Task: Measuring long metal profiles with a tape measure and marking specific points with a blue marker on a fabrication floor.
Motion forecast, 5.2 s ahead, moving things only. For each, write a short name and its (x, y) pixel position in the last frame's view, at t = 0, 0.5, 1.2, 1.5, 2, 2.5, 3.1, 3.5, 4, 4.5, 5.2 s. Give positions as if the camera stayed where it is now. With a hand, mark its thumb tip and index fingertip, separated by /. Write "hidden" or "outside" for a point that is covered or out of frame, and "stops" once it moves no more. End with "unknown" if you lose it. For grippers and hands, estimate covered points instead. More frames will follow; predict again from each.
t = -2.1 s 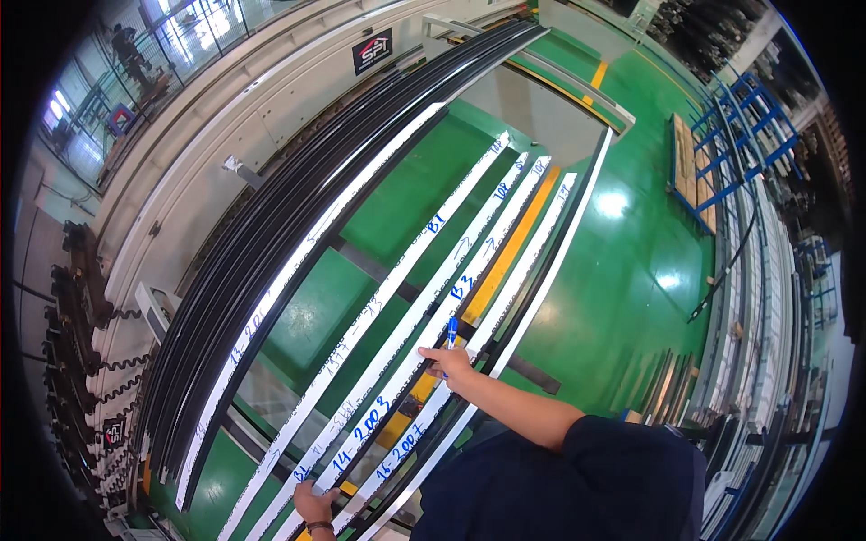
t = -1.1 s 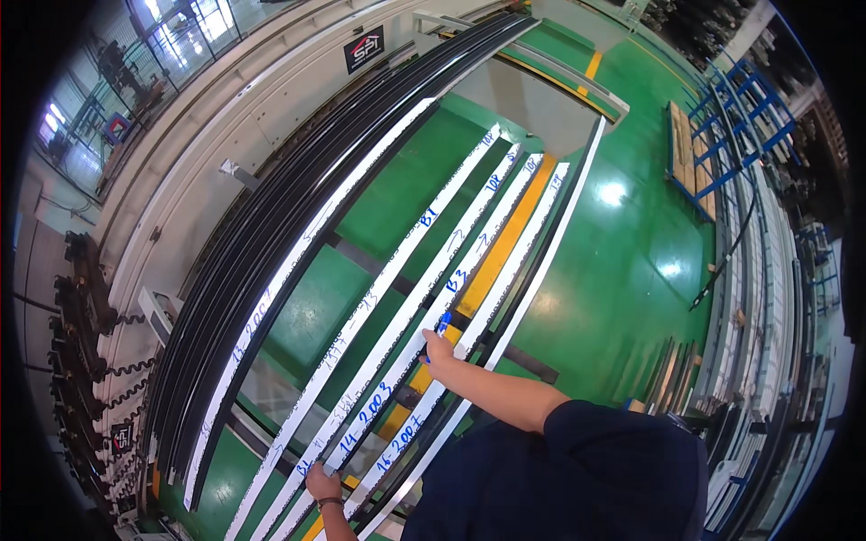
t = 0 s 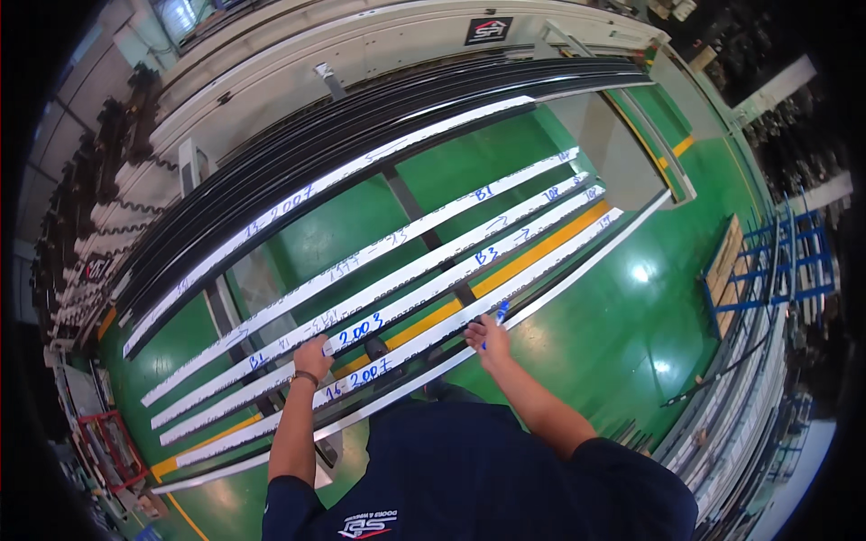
blue marker: (495, 323) (519, 331) (517, 331) (516, 333) (517, 331) (517, 332) (514, 331) (517, 336) (516, 334) (514, 340) (510, 342)
white-taped metal profile marked 14-2003: (387, 316) (375, 320) (368, 324) stops
left hand: (330, 358)/(326, 342) (348, 350)/(329, 336) (348, 348)/(329, 337) (348, 348)/(328, 337) (349, 348)/(328, 335) (349, 348)/(328, 336) (346, 349)/(322, 338) (381, 452)/(380, 451) (424, 480)/(423, 478) (439, 495)/(440, 490) (433, 492)/(434, 487)
right hand: (484, 316)/(481, 319) (509, 324)/(508, 332) (509, 326)/(508, 339) (508, 327)/(509, 342) (508, 326)/(509, 341) (508, 327)/(509, 342) (507, 325)/(508, 340) (508, 328)/(507, 343) (507, 328)/(506, 340) (500, 342)/(503, 348) (500, 347)/(508, 356)

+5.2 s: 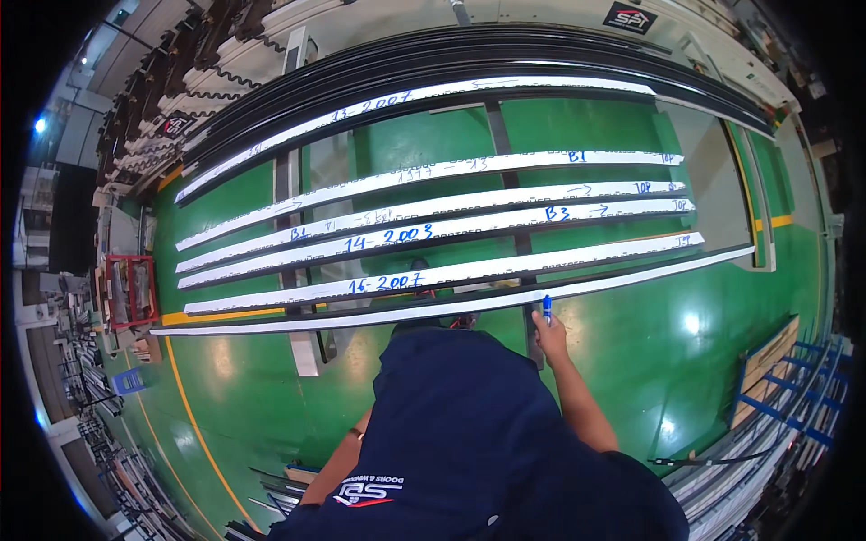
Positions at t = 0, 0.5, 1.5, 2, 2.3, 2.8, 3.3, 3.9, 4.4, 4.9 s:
blue marker: (547, 312) (511, 290) (473, 295) (473, 305) (459, 297) (445, 330) (489, 435) (486, 522) outside (492, 538)
yellow tape measure: hidden (386, 335) (458, 321) (431, 340) (408, 346) (382, 368) (423, 427) (447, 504) (450, 531) (451, 518)
left hand: (405, 426)/(409, 422) (377, 320)/(390, 314) (438, 300)/(449, 304) (432, 301)/(438, 316) (427, 304)/(430, 324) (413, 342)/(404, 358) (464, 426)/(450, 430) (479, 515)/(462, 511) outside/(462, 538) (484, 528)/(466, 527)
right hand: (535, 313)/(539, 325) (496, 296)/(496, 306) (463, 313)/(453, 305) (461, 300)/(460, 317) (450, 288)/(446, 307) (435, 321)/(423, 333) (491, 426)/(470, 425) (494, 522)/(485, 514) outside/(484, 532) outside/(488, 531)

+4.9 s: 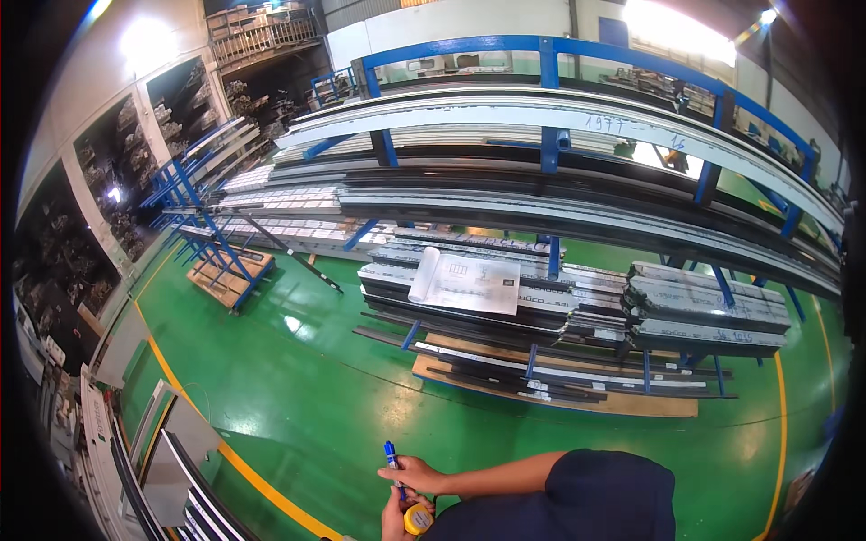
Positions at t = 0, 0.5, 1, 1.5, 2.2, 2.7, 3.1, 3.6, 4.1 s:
blue marker: (394, 467) (405, 456) (392, 457) (346, 468) outside outside outside outside outside
yellow tape measure: (418, 518) (425, 513) (419, 513) outside outside hidden hidden hidden hidden
left hand: (393, 487)/(415, 493) (403, 477)/(415, 492) (388, 482)/(406, 496) outside outside outside stops
right hand: (381, 470)/(394, 477) (390, 456)/(405, 467) (380, 457)/(393, 466) (337, 466)/(341, 470) outside outside outside outside outside

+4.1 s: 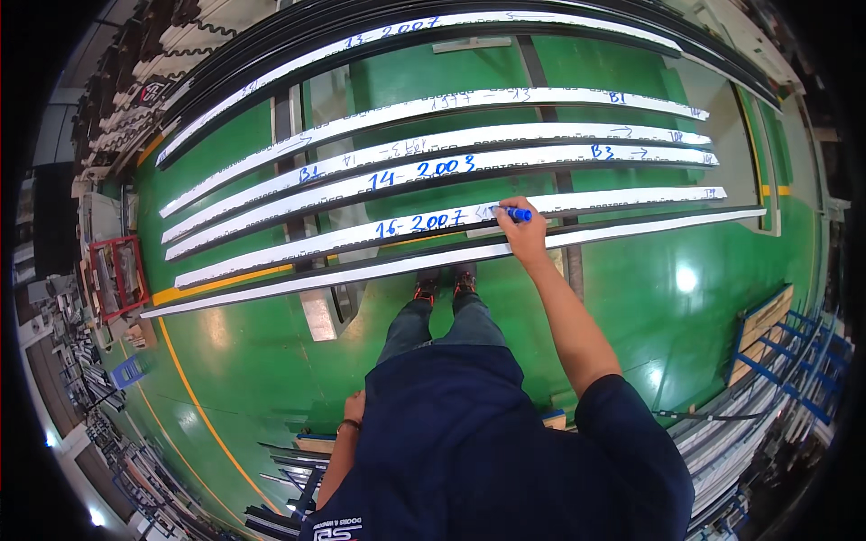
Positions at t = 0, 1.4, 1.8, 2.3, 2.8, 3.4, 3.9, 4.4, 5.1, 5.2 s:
blue marker: (513, 212) (526, 210) (532, 209) (533, 211) (519, 244) (443, 283) (467, 272) (412, 284) (313, 345) (306, 345)
yellow tape measure: hidden hidden hidden hidden hidden (421, 332) (424, 325) (372, 344) (292, 376) (288, 374)
left hand: (362, 385)/(364, 392) (362, 386)/(363, 391) (364, 385)/(365, 393) (364, 384)/(365, 393) (368, 369)/(375, 382) (408, 285)/(420, 300) (411, 278)/(423, 295) (354, 305)/(368, 318) (271, 348)/(283, 356) (267, 346)/(277, 354)
right hand: (500, 210)/(505, 206) (512, 208)/(516, 205) (516, 206)/(521, 204) (515, 211)/(520, 209) (506, 239)/(508, 222) (426, 300)/(427, 275) (449, 287)/(449, 263) (399, 297)/(397, 275) (307, 355)/(304, 338) (300, 355)/(297, 339)

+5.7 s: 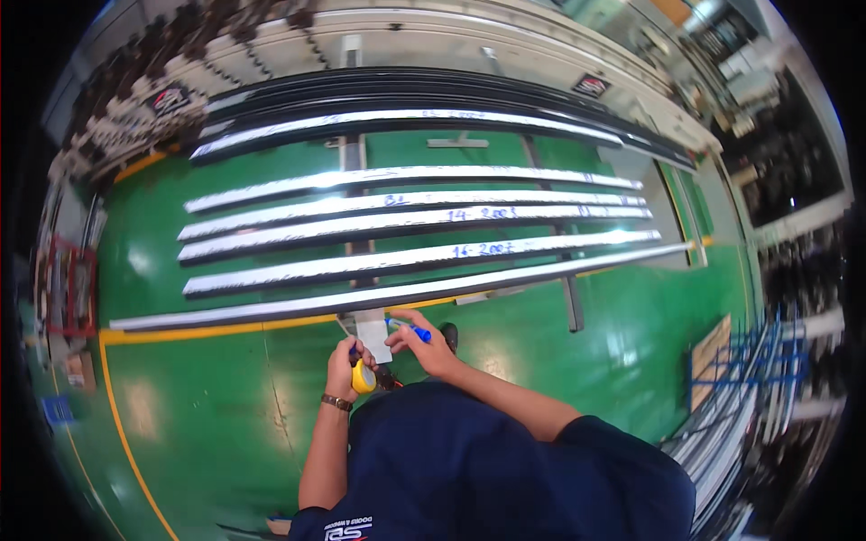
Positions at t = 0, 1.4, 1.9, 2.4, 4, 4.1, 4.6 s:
blue marker: (413, 330) (558, 272) (516, 247) (493, 235) (463, 212) (454, 213) (455, 206)
yellow tape measure: (363, 377) (515, 308) (497, 246) (481, 247) (457, 218) (449, 219) (449, 213)
left hand: (351, 336)/(359, 350) (514, 269)/(516, 286) (480, 229)/(488, 235) (469, 244)/(470, 249) (239, 250)/(249, 250) stops
right hand: (404, 326)/(393, 317) (554, 264)/(545, 262) (501, 247)/(507, 240) (474, 249)/(484, 232) (450, 228)/(455, 209) (440, 229)/(446, 210) (441, 223)/(447, 204)

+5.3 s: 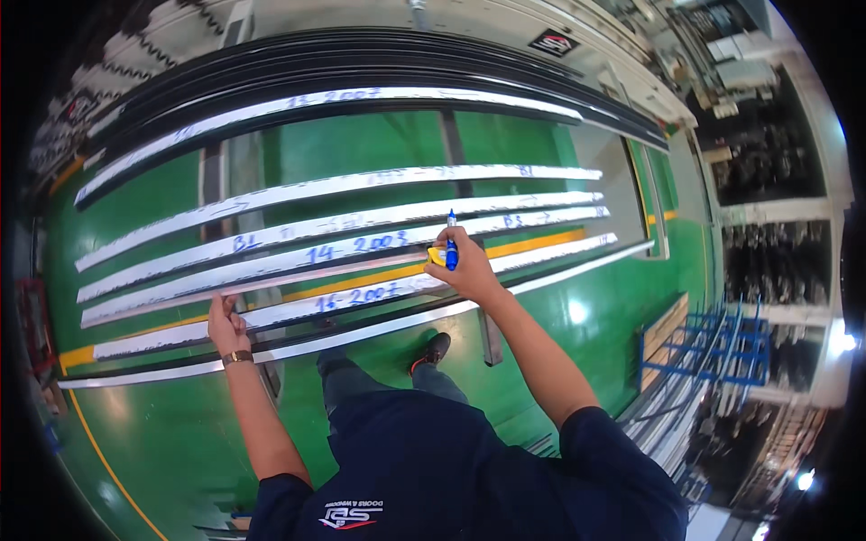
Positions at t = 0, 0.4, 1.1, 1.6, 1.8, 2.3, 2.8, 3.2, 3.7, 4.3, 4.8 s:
blue marker: (451, 245) (562, 247) (628, 224) (622, 213) (620, 212) (619, 209) (621, 212) (611, 237) (514, 324) (430, 367) (423, 324)
yellow tape measure: (438, 256) (553, 253) (622, 230) (618, 218) (616, 217) (615, 214) (617, 216) (607, 243) (508, 337) (424, 385) (414, 343)
left hand: (212, 294)/(221, 295) (261, 275)/(267, 273) (395, 240)/(398, 244) (424, 235)/(431, 244) (421, 236)/(427, 243) (421, 234)/(426, 241) (423, 238)/(427, 246) (445, 260)/(450, 261) (290, 383)/(302, 372) (379, 385)/(387, 377) (356, 361)/(383, 353)
right hand: (429, 268)/(444, 239) (547, 265)/(558, 242) (620, 233)/(624, 220) (618, 222)/(618, 212) (617, 221)/(616, 210) (616, 216)/(614, 206) (617, 220)/(617, 208) (608, 248)/(606, 235) (508, 350)/(507, 323) (421, 398)/(419, 363) (411, 356)/(408, 320)

